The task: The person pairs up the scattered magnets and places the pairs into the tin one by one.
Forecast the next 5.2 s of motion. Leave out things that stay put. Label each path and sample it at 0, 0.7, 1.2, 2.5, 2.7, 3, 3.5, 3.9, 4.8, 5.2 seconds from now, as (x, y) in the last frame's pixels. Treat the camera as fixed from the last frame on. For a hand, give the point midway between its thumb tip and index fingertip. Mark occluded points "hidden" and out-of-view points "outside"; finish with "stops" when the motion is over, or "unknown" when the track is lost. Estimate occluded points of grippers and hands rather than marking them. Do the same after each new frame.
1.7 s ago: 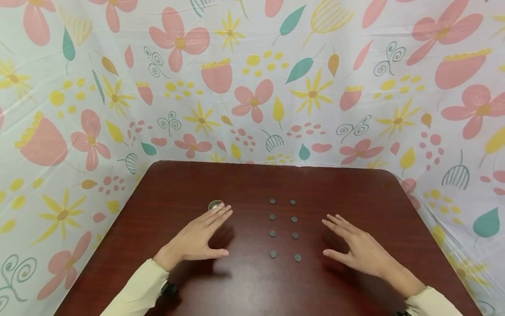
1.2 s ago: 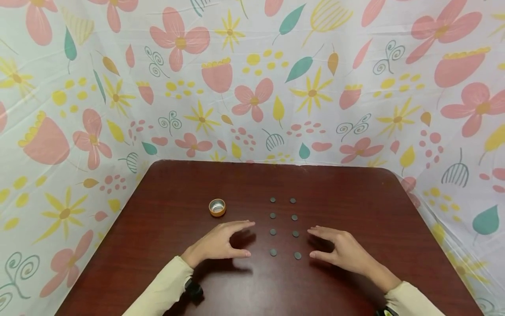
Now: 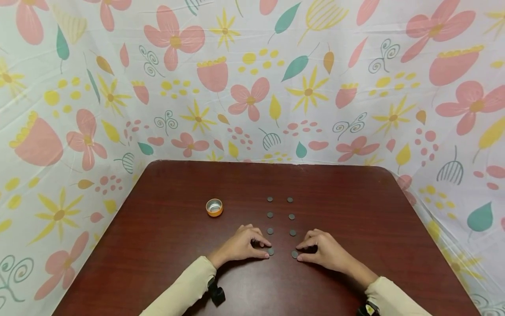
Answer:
dark gray disc magnet: (271, 251) (275, 252) (281, 253) stops
left hand: (279, 252) (284, 252) (290, 254) (256, 226) (238, 213) (226, 205) stops
right hand: (304, 254) (301, 254) (296, 254) (298, 244) (295, 244) (294, 246) (290, 251) stops

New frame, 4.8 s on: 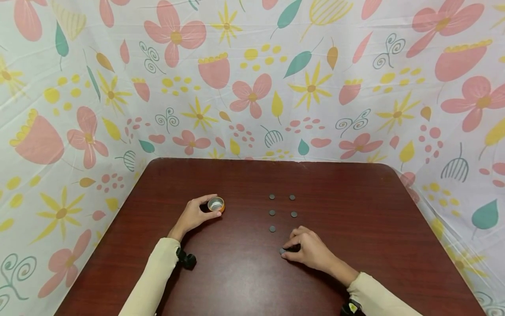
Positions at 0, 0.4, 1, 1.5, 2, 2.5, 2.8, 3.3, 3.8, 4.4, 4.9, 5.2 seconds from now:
dark gray disc magnet: (282, 251) (283, 249) (288, 249) (292, 248) (292, 245) (282, 232) (267, 217) (240, 200) (218, 197) (212, 202) hidden hidden
right hand: (290, 253) (290, 252) (295, 251) (300, 251) (301, 248) (291, 234) (275, 219) (247, 203) (227, 198) (223, 202) (225, 200) (241, 195)

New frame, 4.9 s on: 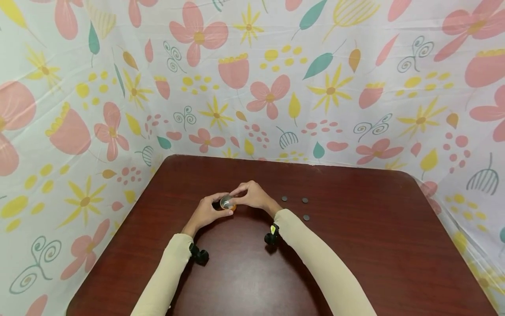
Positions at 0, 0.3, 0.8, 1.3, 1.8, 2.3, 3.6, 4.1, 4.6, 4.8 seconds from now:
dark gray disc magnet: (284, 231) (284, 231) (284, 231) (284, 231) (284, 231) (284, 231) (294, 231) stops
left hand: (239, 203) (238, 202) (245, 194) (269, 211) (284, 227) (291, 232) (302, 233) (301, 232) (281, 217) (265, 206)
right hand: (237, 199) (254, 195) (302, 200) (326, 220) (321, 233) (315, 235) (307, 234) (308, 233) (310, 228) (309, 226)

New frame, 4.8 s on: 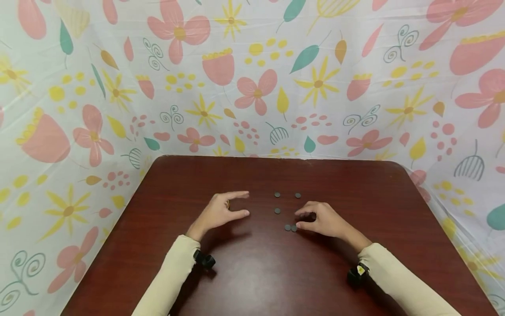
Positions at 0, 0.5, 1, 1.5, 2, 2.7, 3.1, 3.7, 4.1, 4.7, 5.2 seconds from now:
dark gray disc magnet: (287, 227) (287, 227) (287, 227) (287, 228) (287, 226) (290, 223) (290, 222) (269, 204) (244, 199) (220, 197) (216, 199)
left hand: (258, 204) (232, 198) stops
right hand: (303, 220) (295, 227) (294, 230) (294, 229) (295, 227) (299, 225) (298, 223) (277, 207) (251, 201) (229, 198) (229, 201)

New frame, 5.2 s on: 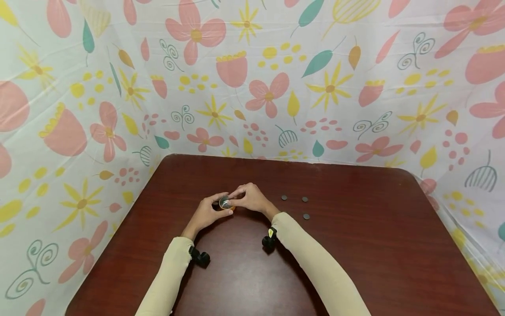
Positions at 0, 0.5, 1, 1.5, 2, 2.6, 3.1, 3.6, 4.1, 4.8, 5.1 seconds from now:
left hand: (239, 202) (239, 202) (237, 197) (258, 192) (284, 208) (292, 213) (291, 214) (295, 216) (300, 216) (300, 214) (293, 212)
right hand: (236, 201) (240, 198) (270, 184) (307, 195) (315, 209) (315, 217) (313, 218) (309, 217) (307, 217) (307, 217) (309, 214)

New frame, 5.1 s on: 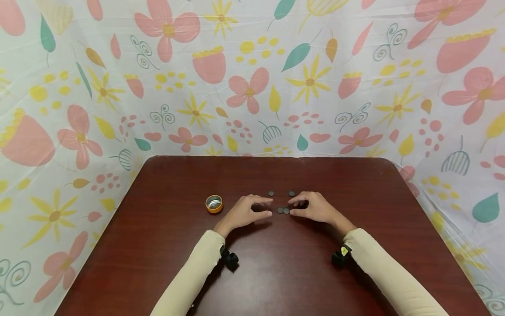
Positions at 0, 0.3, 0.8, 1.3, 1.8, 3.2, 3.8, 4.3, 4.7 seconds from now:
dark gray disc magnet: (280, 210) (280, 210) (280, 210) (279, 210) (279, 209) (279, 202) (257, 194) (227, 194) (213, 198)
left hand: (280, 207) (263, 200) (229, 198) (225, 202) stops
right hand: (296, 208) (294, 204) (286, 206) (287, 210) (287, 211) (287, 204) (265, 197) (235, 197) (224, 198)

